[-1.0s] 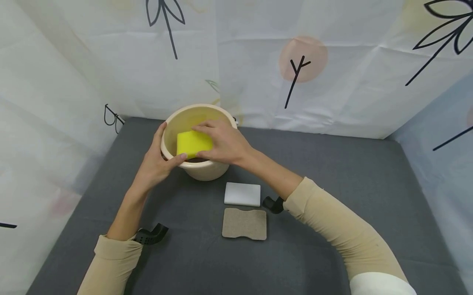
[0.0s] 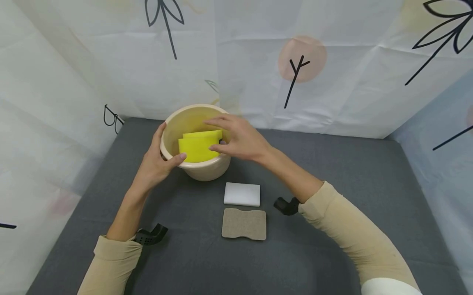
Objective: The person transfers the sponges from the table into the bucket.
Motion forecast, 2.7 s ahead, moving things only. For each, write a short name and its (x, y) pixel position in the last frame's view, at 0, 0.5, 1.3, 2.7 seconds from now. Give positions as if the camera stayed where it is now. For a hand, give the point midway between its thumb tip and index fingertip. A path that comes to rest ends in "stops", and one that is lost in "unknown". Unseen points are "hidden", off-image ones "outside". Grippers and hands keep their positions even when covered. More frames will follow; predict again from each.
right hand: (205, 136) (225, 136) (240, 154) (242, 195)

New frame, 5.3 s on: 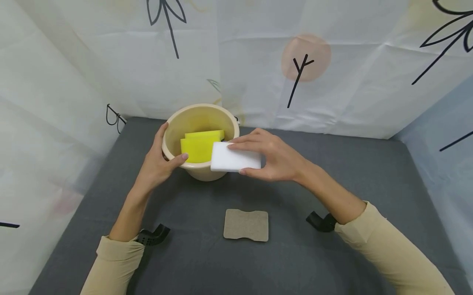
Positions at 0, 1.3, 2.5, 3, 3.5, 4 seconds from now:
white rectangular sponge: (236, 157) (205, 140) (198, 145) stops
right hand: (234, 162) (202, 144) (194, 145) (204, 145) (218, 157) (226, 170)

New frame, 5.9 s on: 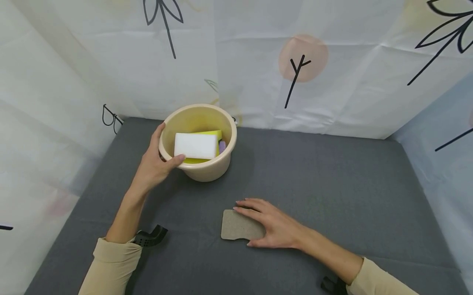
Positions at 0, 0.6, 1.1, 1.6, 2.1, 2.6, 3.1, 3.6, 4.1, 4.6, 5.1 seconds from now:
gray-topped yellow scrub sponge: (244, 225) (244, 226) (243, 219) (242, 203) (240, 186) (235, 165) (231, 145) (223, 129) (214, 118) (204, 120) (197, 119)
right hand: (240, 229) (240, 233) (239, 226) (238, 209) (236, 191) (232, 170) (228, 148) (220, 129) (211, 116) (201, 118) (193, 115)

